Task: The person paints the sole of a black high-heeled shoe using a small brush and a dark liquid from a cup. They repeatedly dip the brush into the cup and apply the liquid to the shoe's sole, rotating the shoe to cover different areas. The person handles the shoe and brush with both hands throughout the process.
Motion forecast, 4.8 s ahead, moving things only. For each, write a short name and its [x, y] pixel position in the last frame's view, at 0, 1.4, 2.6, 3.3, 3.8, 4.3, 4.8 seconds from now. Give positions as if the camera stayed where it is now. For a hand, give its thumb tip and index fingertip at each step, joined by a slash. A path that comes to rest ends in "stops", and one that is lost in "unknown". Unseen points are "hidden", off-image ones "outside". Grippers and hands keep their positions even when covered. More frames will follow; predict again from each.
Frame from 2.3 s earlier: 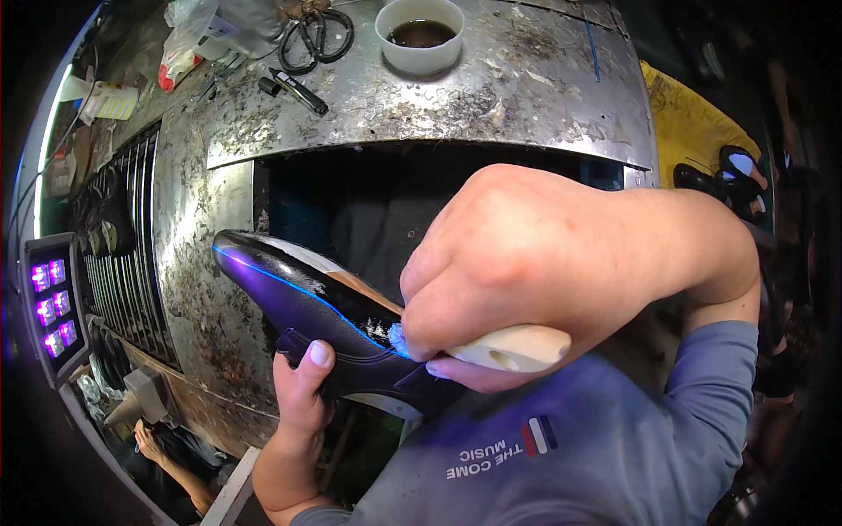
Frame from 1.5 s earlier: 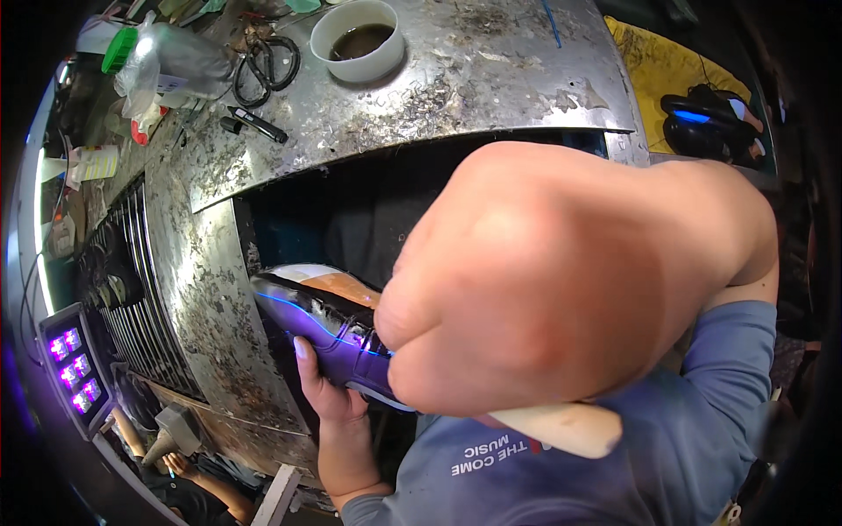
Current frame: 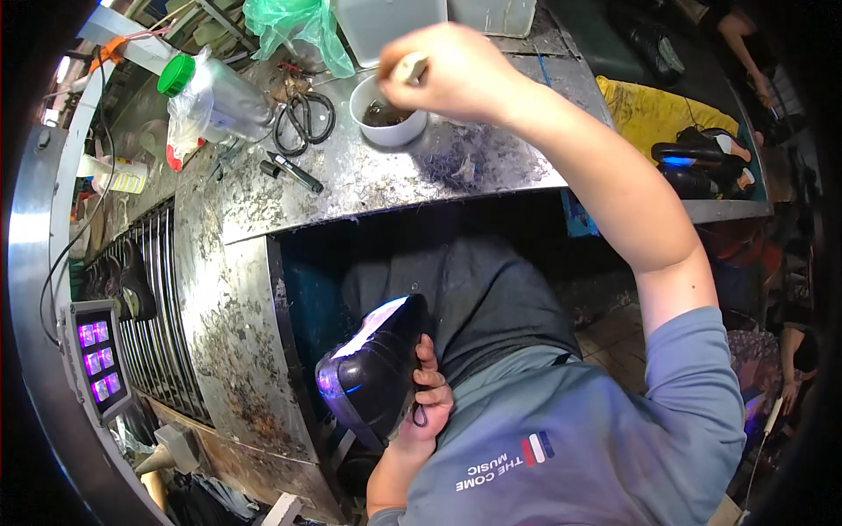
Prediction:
small paintbrush with a cream handle: [408, 79] [413, 396] [432, 333] [458, 236] [464, 201] [449, 176] [679, 122]
black leather shoe: [372, 368] hidden [349, 396] [238, 371] [152, 305] [152, 278] hidden
left hand: [387, 369]/[423, 335] [398, 363]/[397, 371] [408, 375]/[401, 393] [239, 397]/[235, 369] [150, 304]/[131, 311] [145, 272]/[124, 275] [209, 308]/[186, 301]
right hand: [386, 84]/[383, 71] [411, 379]/[412, 359] [410, 363]/[398, 356] [470, 261]/[447, 235] [478, 225]/[462, 193] [446, 197]/[433, 174] [665, 122]/[667, 111]

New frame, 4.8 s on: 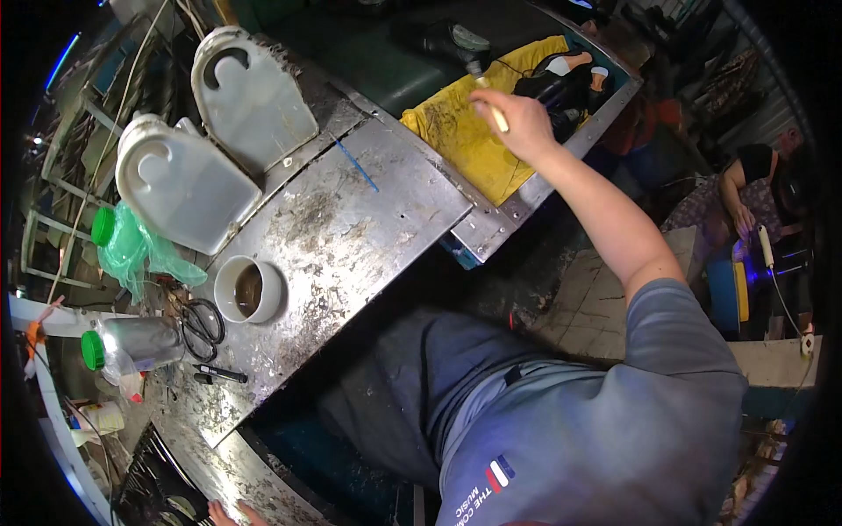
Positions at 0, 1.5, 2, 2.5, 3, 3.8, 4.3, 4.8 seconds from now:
small paintbrush with a cream handle: [489, 100] [532, 136] [277, 286] [233, 280] [231, 272] [353, 442] [377, 455] [412, 476]
black leather shoe: [546, 87] [398, 284] [387, 479] [403, 489] [377, 519] [371, 515] [366, 514] [357, 508]
left hand: [237, 502]/[217, 506] [397, 437]/[323, 391] [423, 507]/[374, 463] [439, 516]/[392, 483] [410, 503]/[366, 508] outside/[353, 521] [350, 523]/[339, 518] [344, 513]/[310, 506]
right hand: [477, 112]/[473, 99] [497, 263]/[486, 140] [255, 341]/[265, 305] [233, 292]/[233, 280] [224, 299]/[221, 283] [358, 472]/[338, 466] [378, 488]/[367, 484] [403, 498]/[389, 502]

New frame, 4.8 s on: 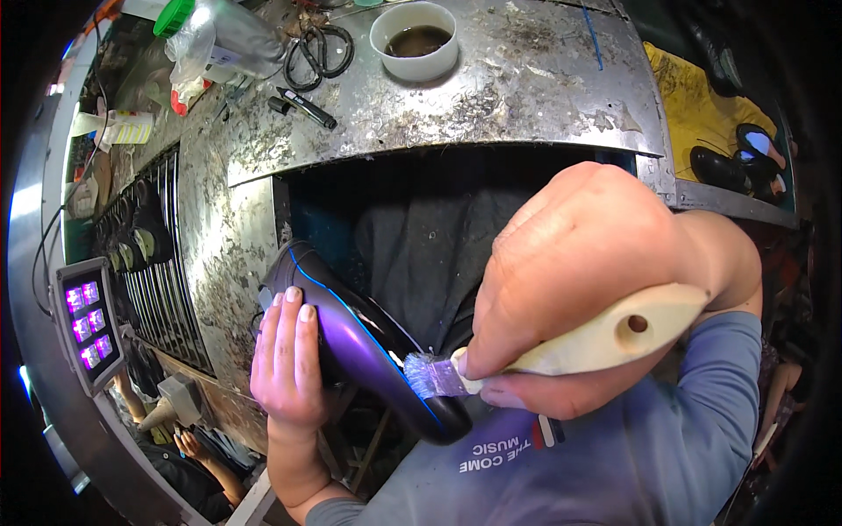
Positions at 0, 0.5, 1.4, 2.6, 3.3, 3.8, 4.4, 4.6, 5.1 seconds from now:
small paintbrush with a cream handle: [553, 352] [581, 382] [493, 348] [474, 37] [440, 23] [437, 290] [487, 366] [502, 375] [558, 414]
black leather shoe: [358, 342] [359, 337] [364, 329] [366, 330] [365, 331] [361, 332] [346, 324] [350, 325] [362, 327]
left hand: [329, 337]/[303, 305] [354, 333]/[300, 290] [410, 400]/[388, 338] [345, 355]/[363, 317] [333, 347]/[354, 304] [339, 347]/[365, 300] [332, 340]/[346, 304] [316, 334]/[337, 302] [305, 323]/[342, 286]
right hand: [498, 377]/[492, 373] [484, 386]/[469, 387] [431, 335]/[410, 324] [419, 84]/[415, 56] [424, 29]/[424, 14] [401, 307]/[381, 290] [451, 359]/[449, 350] [469, 361]/[480, 347] [503, 367]/[499, 346]

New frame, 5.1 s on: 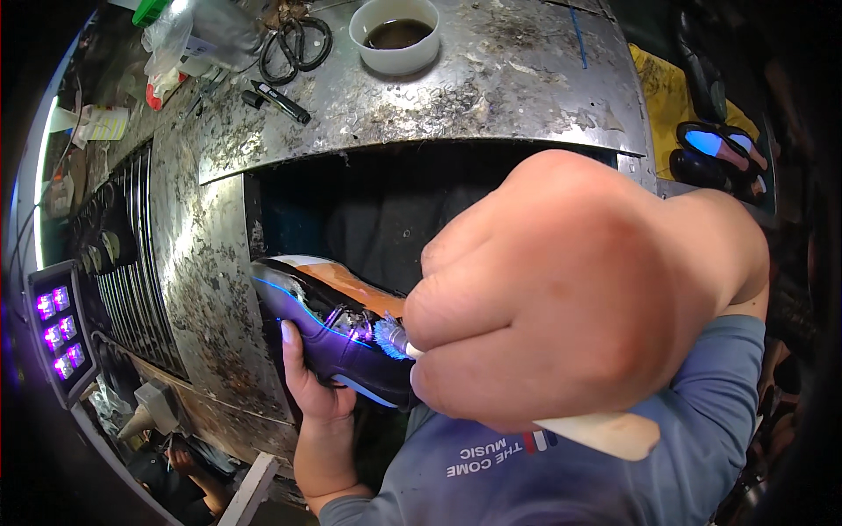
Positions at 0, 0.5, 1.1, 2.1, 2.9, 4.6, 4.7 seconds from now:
small paintbrush with a cream handle: [546, 421] [581, 451] [421, 12] [387, 331] [405, 325] [479, 197] [487, 172]
black leather shoe: [335, 329] [354, 328] [356, 315] [312, 361] [305, 379] [327, 338] [288, 358]
left hand: [278, 326]/[315, 287] [295, 316]/[340, 274] [361, 306]/[415, 282] [357, 330]/[375, 319] [395, 306]/[394, 325] [341, 335]/[395, 331] [287, 351]/[343, 328]
right hand: [487, 372]/[482, 352] [517, 392]/[496, 366] [408, 22]/[408, 15] [355, 344]/[339, 305] [366, 356]/[365, 340] [448, 250]/[428, 227] [467, 221]/[440, 189]

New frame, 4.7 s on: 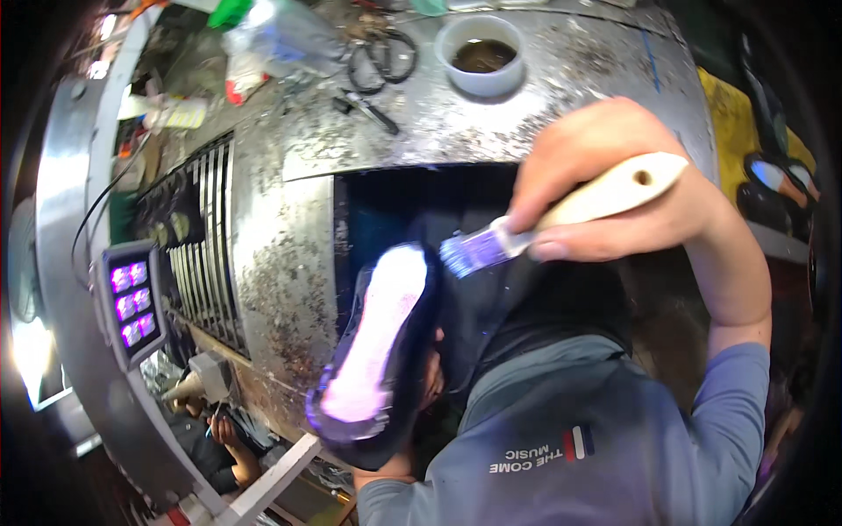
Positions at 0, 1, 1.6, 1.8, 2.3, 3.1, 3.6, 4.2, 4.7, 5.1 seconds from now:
small paintbrush with a cream handle: [566, 213] [618, 124] [760, 146] [774, 144] [760, 146] [723, 177] [538, 40] [504, 29] [546, 52] [549, 288]
black leather shoe: [378, 355] [209, 198] [205, 201] [204, 202] stops
black leather shoe: [778, 180] [778, 180] [778, 180] [781, 178] [754, 169] [630, 311] [461, 331] [426, 335] [433, 360] [417, 355]
left hand: [361, 345]/[417, 330] [208, 196]/[189, 207] [223, 250]/[203, 249] [246, 289]/[226, 287] [284, 329]/[264, 319] [540, 387]/[573, 227] [461, 389]/[465, 318] [457, 391]/[433, 326] [411, 358]/[401, 345] [403, 372]/[414, 367]
right hand: [545, 255]/[525, 225] [599, 146]/[589, 118] [748, 141]/[748, 125] [768, 156]/[770, 140] [766, 164]/[766, 142] [720, 324]/[724, 168] [498, 49]/[518, 44] [483, 36]/[483, 24] [530, 70]/[518, 48] [521, 319]/[509, 290]

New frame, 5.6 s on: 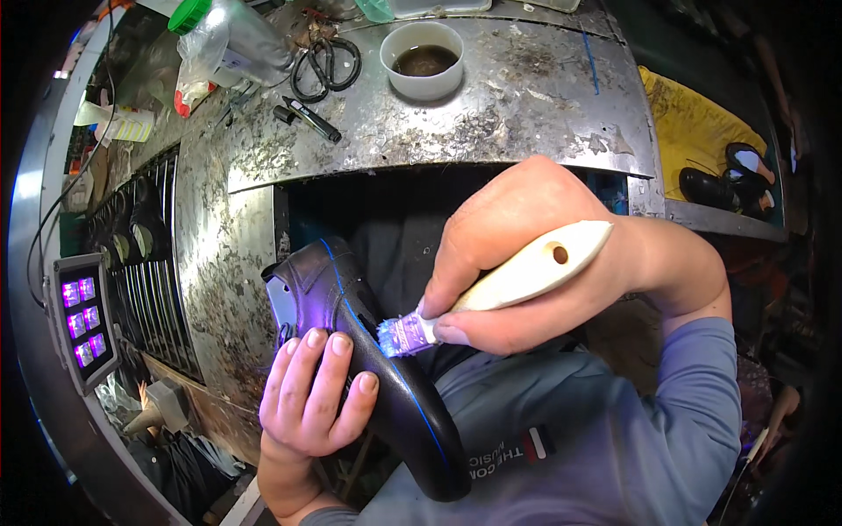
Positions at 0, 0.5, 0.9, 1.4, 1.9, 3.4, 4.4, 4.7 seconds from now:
small paintbrush with a cream handle: [493, 289] [537, 350] [558, 376] [577, 388] [543, 385] [482, 209] [461, 78] [444, 294]
black leather shoe: [368, 366] [363, 359] [362, 349] [365, 339] [373, 333] [377, 348] [362, 343] [359, 343]
left hand: [355, 375]/[369, 370] [332, 344]/[332, 327] [331, 339]/[312, 296] [365, 342]/[315, 289] [416, 394]/[380, 336] [360, 370]/[378, 331] [345, 364]/[364, 322] [347, 358]/[374, 312]
right hand: [455, 327]/[445, 313] [482, 376]/[481, 365] [505, 391]/[502, 380] [518, 381]/[507, 378] [475, 351]/[469, 356] [444, 228]/[431, 190] [423, 113]/[411, 85] [407, 317]/[390, 301]

